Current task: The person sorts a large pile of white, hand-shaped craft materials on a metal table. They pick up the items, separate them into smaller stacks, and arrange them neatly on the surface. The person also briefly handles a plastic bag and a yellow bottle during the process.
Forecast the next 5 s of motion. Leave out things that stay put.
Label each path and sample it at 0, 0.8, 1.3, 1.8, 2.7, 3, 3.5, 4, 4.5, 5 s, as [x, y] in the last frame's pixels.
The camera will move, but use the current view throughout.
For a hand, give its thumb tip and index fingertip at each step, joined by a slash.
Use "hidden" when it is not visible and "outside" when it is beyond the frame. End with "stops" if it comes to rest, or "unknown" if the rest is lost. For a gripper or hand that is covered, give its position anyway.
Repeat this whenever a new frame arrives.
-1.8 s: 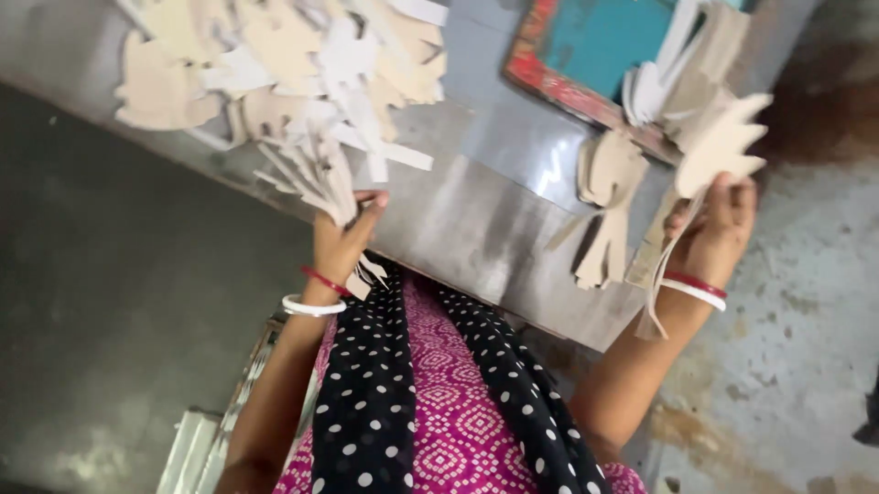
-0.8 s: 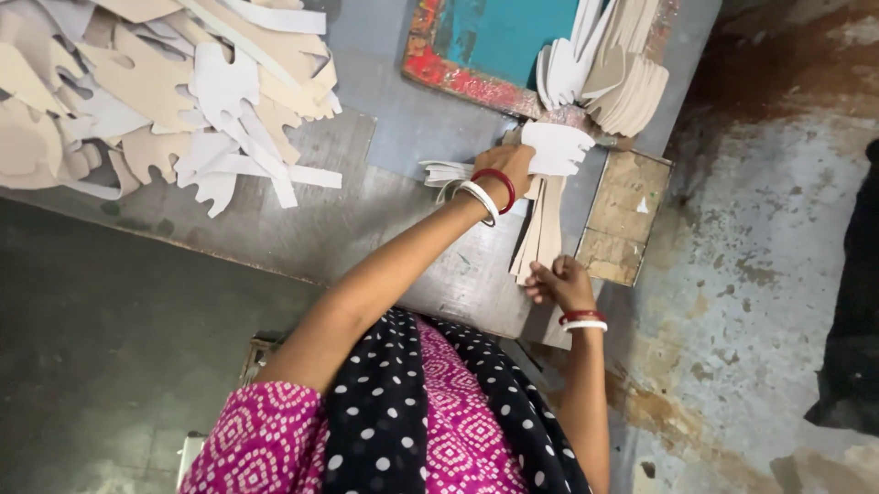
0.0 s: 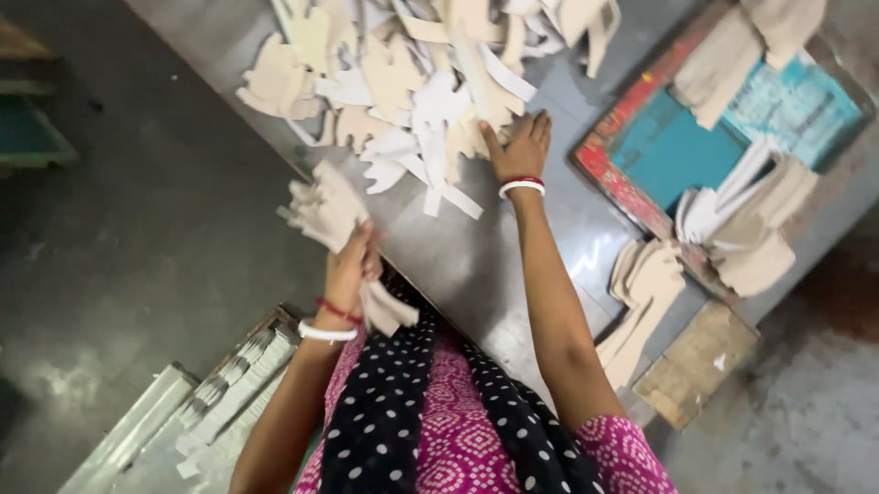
bundle of beige cutouts: [343, 231] [337, 232] [354, 228] [369, 224] [313, 228] [308, 236] [301, 237] [349, 230] [369, 217] [399, 208]
beige hand-shaped cutout: hidden [466, 234] [437, 278] [380, 229] hidden hidden hidden hidden hidden hidden
white and beige cutout: hidden [541, 250] [545, 246] [545, 246] [543, 231] [528, 181] [510, 227] [473, 189] [422, 196] [428, 196]
beige hand-shaped cutout: hidden [569, 277] [549, 278] stops
left hand: [368, 224]/[387, 241] [364, 228]/[377, 237] [380, 231]/[391, 241] [349, 227]/[409, 233] [321, 217]/[336, 236] [327, 229]/[345, 245] [324, 227]/[339, 239] [363, 222]/[389, 240] [418, 235]/[419, 234] [443, 233]/[447, 234]
right hand: [483, 128]/[530, 110] [582, 237]/[593, 207] [473, 301]/[469, 276] [429, 227]/[430, 206] [527, 234]/[555, 239] [536, 187]/[542, 174] [495, 251]/[530, 229] [462, 212]/[478, 196] [437, 244]/[431, 218] [475, 272]/[459, 226]

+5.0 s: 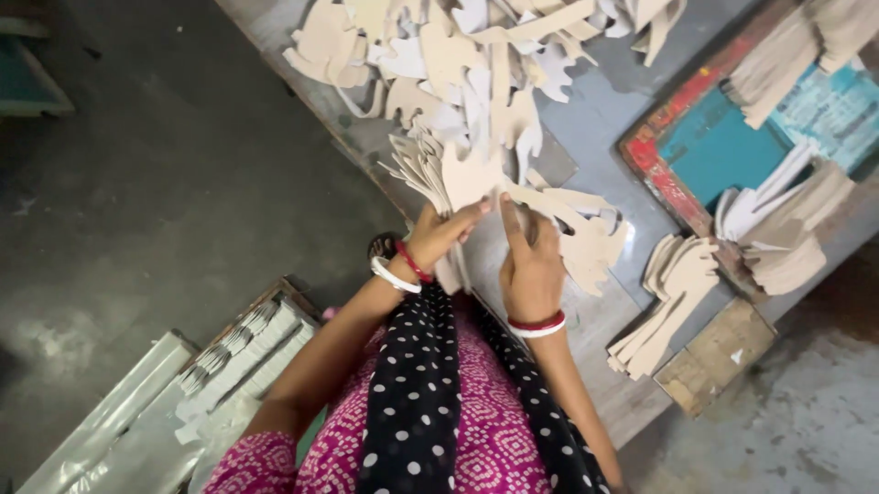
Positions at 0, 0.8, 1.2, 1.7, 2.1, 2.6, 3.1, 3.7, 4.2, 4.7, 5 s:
bundle of beige cutouts: [439, 185] [762, 273] [728, 281] [683, 123] [460, 168] [517, 192] [448, 178] [588, 178] [731, 278] [773, 214] [552, 136]
beige hand-shaped cutout: [577, 233] [733, 339] [751, 284] [751, 284] [751, 284] [751, 284] [751, 284] hidden hidden hidden hidden
white and beige cutout: hidden [620, 258] [620, 258] [625, 248] [665, 218] [547, 185] [460, 160] hidden hidden hidden hidden
white and beige cutout: [521, 241] [521, 241] [521, 241] [521, 241] [521, 241] [521, 241] [540, 232] [720, 261] [682, 338] [714, 287] [714, 287]
left hand: [481, 211]/[482, 214] [732, 303]/[723, 285] [715, 289]/[716, 283] [707, 135]/[688, 164] [492, 185]/[490, 192] [535, 199]/[556, 203] [465, 170]/[469, 187] [607, 204]/[603, 217] [713, 288]/[713, 282] [764, 242]/[737, 236] [584, 147]/[584, 173]
right hand: [514, 247]/[505, 200] [710, 317]/[715, 314] [667, 368]/[671, 372] [613, 262]/[619, 249] [649, 240]/[650, 243] [544, 241]/[555, 211] [564, 227]/[578, 218] [719, 301]/[735, 277] [713, 325]/[714, 315] [706, 361]/[702, 365] [651, 237]/[662, 233]

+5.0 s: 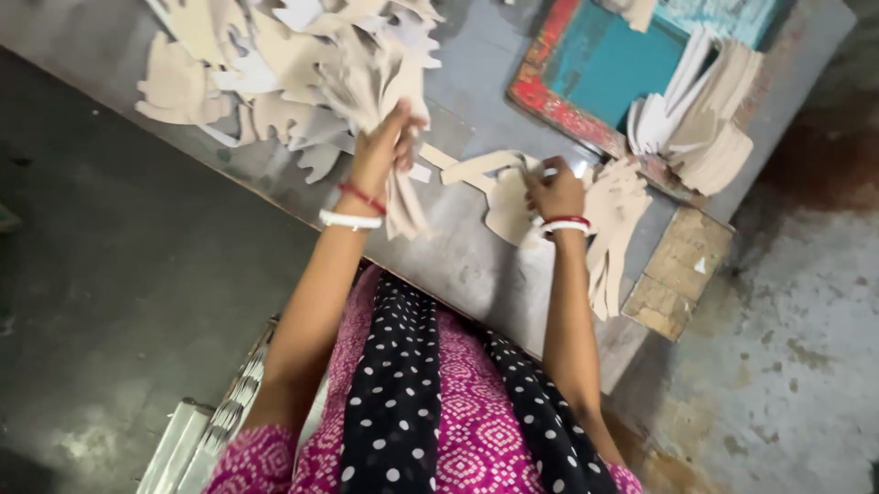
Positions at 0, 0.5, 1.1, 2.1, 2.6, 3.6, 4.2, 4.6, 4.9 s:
bundle of beige cutouts: [374, 103] [352, 151] [329, 172] [293, 194] [323, 175] [632, 150] [284, 213] [300, 209] [280, 205]
beige hand-shaped cutout: [511, 199] [413, 128] [340, 154] hidden hidden hidden hidden hidden hidden
beige hand-shaped cutout: hidden hidden [478, 184] [489, 162] [571, 131] [625, 212] stops
beige hand-shaped cutout: hidden hidden [515, 206] [515, 206] [515, 206] [515, 206] [511, 178] [307, 187] [279, 189]
left hand: [407, 105]/[427, 130] [379, 159]/[405, 164] [354, 168]/[377, 170] [298, 179]/[311, 201] [360, 171]/[377, 170] [628, 173]/[609, 175] [293, 212]/[319, 205] [303, 208]/[331, 195] [289, 196]/[314, 200]
right hand: [532, 171]/[543, 164] [447, 154]/[453, 114] [378, 231]/[360, 191] [517, 156]/[515, 149] [588, 179]/[594, 160] [617, 281]/[620, 279] [493, 176]/[512, 157] [352, 223]/[340, 205] [327, 253]/[305, 230]

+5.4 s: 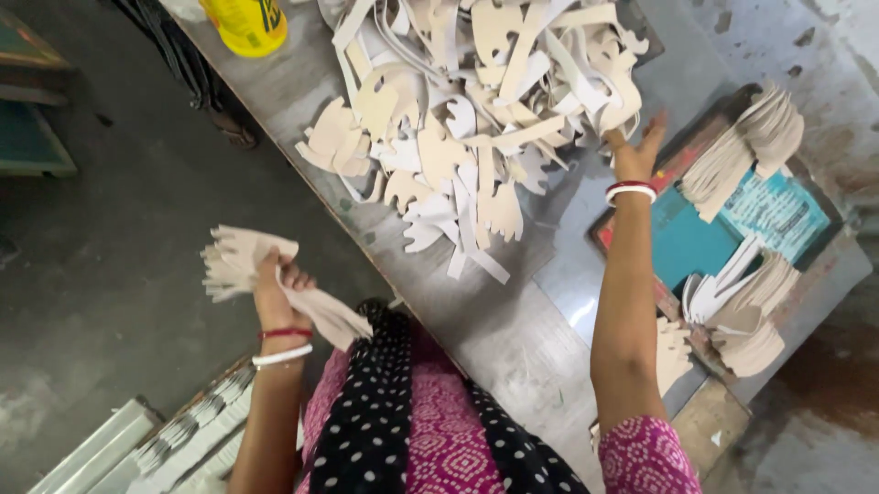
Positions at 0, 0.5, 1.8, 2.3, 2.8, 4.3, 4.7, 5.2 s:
bundle of beige cutouts: [261, 268] [276, 269] [312, 267] [313, 278] [335, 270] [373, 267] [389, 262] [396, 270]
beige hand-shaped cutout: hidden hidden [625, 211] [526, 245] [520, 231] [514, 216] [660, 306] [652, 340]
white and beige cutout: hidden hidden [613, 231] [506, 206] [506, 206] [506, 206] [506, 206] [515, 207]
beige hand-shaped cutout: hidden hidden [579, 250] [506, 286] stops
left hand: [272, 250]/[284, 265] [286, 251]/[297, 264] [329, 256]/[336, 271] [332, 263]/[340, 277] [359, 270]/[373, 277] [408, 274]/[410, 282] [418, 269]/[415, 278] [426, 280]/[430, 275]
right hand: [606, 132]/[650, 106] [593, 136]/[614, 96] [588, 289]/[592, 275] [559, 294]/[544, 271] [511, 245]/[526, 251] [533, 253]/[541, 250] [655, 352]/[659, 347] [539, 273]/[553, 268]

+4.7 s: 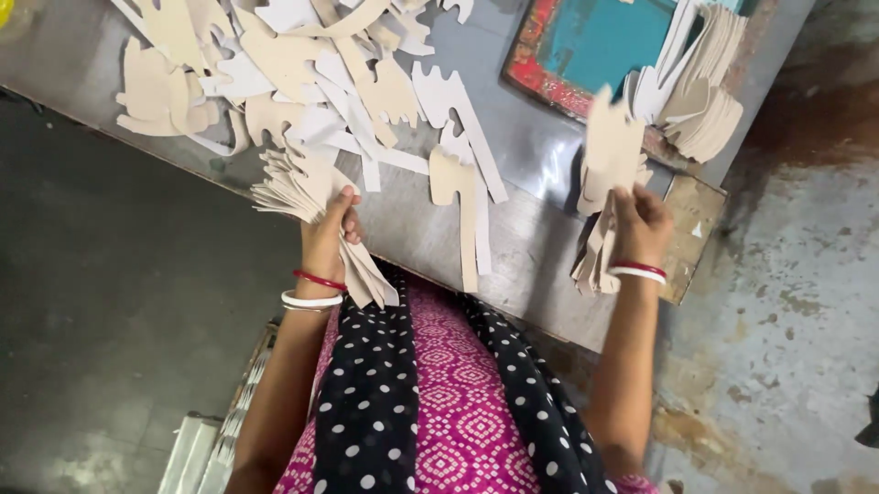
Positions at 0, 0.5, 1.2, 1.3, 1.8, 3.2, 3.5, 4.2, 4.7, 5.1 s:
bundle of beige cutouts: [316, 195] [327, 200] [284, 180] [290, 179] [318, 193] [328, 205] [328, 176] [123, 104] [88, 107] [170, 71]
beige hand-shaped cutout: [613, 141] [613, 179] [613, 179] [613, 179] hidden hidden hidden hidden hidden hidden
white and beige cutout: [439, 96] [444, 96] [315, 135] [319, 136] hidden hidden hidden hidden hidden hidden
beige hand-shaped cutout: [452, 178] [452, 178] [450, 175] [456, 176] [600, 171] [594, 177] stops
white and beige cutout: [457, 144] [457, 144] [457, 144] [457, 144] [457, 144] [450, 166] [320, 121] [51, 51] hidden hidden
left hand: [349, 192]/[352, 202] [361, 200]/[368, 195] [314, 165]/[325, 178] [316, 168]/[327, 180] [343, 185]/[351, 198] [362, 202]/[368, 198] [352, 168]/[362, 157] [127, 87]/[152, 109] [98, 96]/[122, 101] [196, 77]/[226, 94]
right hand: [622, 192]/[626, 186] [484, 155]/[497, 144] [450, 234]/[466, 219] [464, 225]/[487, 213] [592, 197]/[595, 195] [469, 193]/[475, 187] [389, 180]/[375, 156] outside outside outside

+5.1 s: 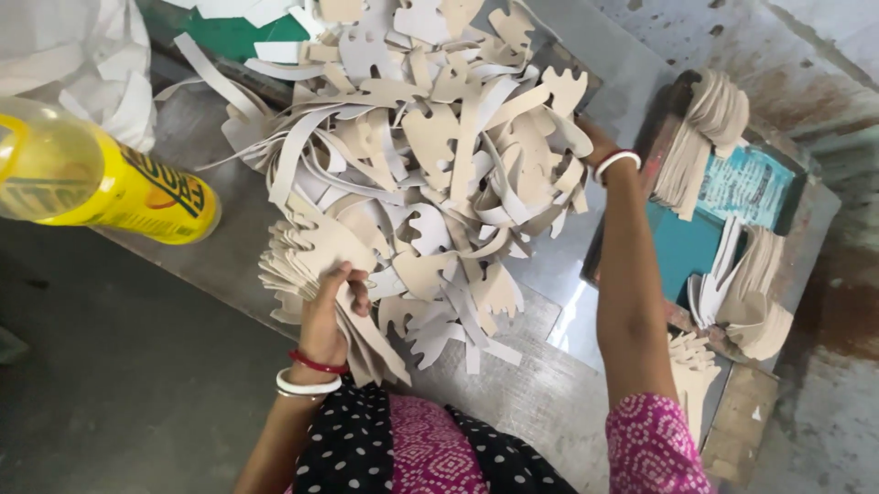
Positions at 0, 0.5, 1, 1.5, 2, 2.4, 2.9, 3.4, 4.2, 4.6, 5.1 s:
bundle of beige cutouts: [323, 261] [304, 282] [323, 290] [337, 314] [356, 311] [378, 308] [614, 337] [678, 351] [406, 277] [399, 315] [418, 318]
beige hand-shaped cutout: hidden [569, 152] [664, 229] [510, 312] [508, 324] [601, 334] [687, 389] [696, 418] stops
white hand-shaped cutout: hidden hidden [684, 270] [539, 321] [539, 321] [539, 321] [539, 321] [539, 321] [514, 308] [505, 304] [512, 312]
left hand: [342, 267]/[359, 277] [324, 280]/[341, 288] [337, 288]/[347, 295] [348, 311]/[361, 325] [367, 316]/[376, 331] [392, 313]/[400, 328] [625, 381]/[613, 376] [665, 373]/[656, 363] [430, 285]/[436, 294] [436, 335]/[435, 330] [445, 342]/[452, 342]
right hand: [564, 142]/[561, 121] [574, 133]/[587, 134] [673, 265]/[688, 270] [599, 321]/[601, 309] [525, 348]/[539, 341] [598, 366]/[600, 365] [670, 396]/[665, 400] [650, 436]/[658, 447] [523, 350]/[534, 334] [522, 344]/[531, 341] [526, 352]/[538, 348]

